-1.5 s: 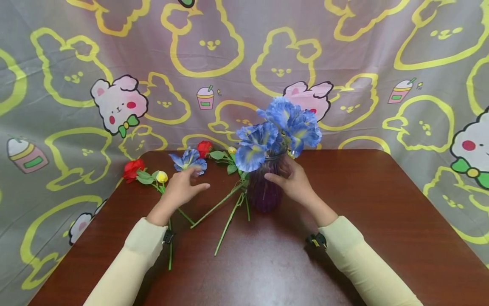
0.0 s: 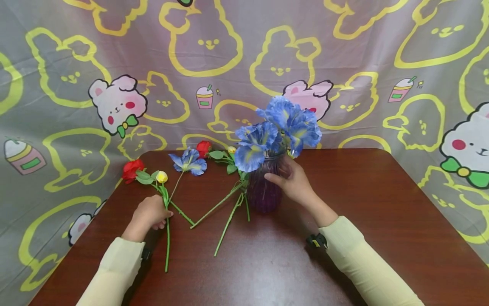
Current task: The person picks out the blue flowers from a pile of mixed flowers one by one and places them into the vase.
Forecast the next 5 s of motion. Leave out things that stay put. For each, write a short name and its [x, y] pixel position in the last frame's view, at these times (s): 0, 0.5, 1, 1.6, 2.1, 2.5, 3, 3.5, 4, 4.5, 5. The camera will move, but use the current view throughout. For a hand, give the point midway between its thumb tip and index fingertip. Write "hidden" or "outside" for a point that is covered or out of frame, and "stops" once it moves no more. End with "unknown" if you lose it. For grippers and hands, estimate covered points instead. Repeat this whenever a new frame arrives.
blue iris flower: [186, 166] [186, 166] [186, 166] [186, 166] [186, 166] [186, 166] [188, 165] [188, 165] [188, 164] [187, 160] [192, 148]
yellow tulip: [167, 210] [158, 205] [155, 203] [158, 203] [171, 172] stops
left hand: [167, 219] [157, 213] [154, 210] [155, 212] [160, 201] [170, 198] [173, 197] [174, 195] [168, 192] [169, 194] [182, 186]

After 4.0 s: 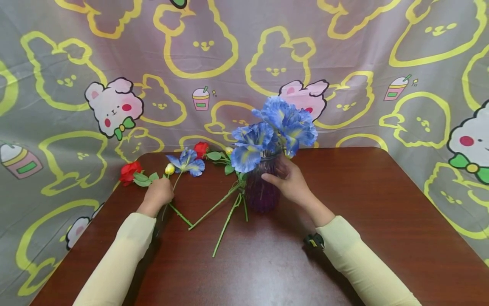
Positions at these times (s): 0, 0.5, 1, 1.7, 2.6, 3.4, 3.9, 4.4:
blue iris flower: [185, 166] [184, 161] [189, 149] [200, 129] [243, 129] [269, 145] [276, 145] [289, 139]
left hand: [165, 194] [166, 196] [179, 187] [198, 173] [237, 183] [258, 193] [264, 195] [254, 185]
right hand: [270, 161] [268, 161] [266, 162] [273, 165] [253, 175] [258, 174] [262, 176] [275, 167]

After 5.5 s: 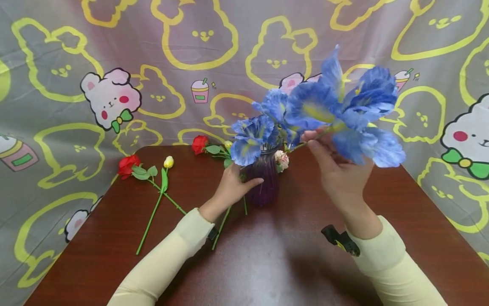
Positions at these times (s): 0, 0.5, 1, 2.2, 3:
blue iris flower: [340, 122] [335, 124] [298, 124] [276, 136] [273, 137]
right hand: [314, 134] [306, 134] [283, 136] [280, 147] [294, 149]

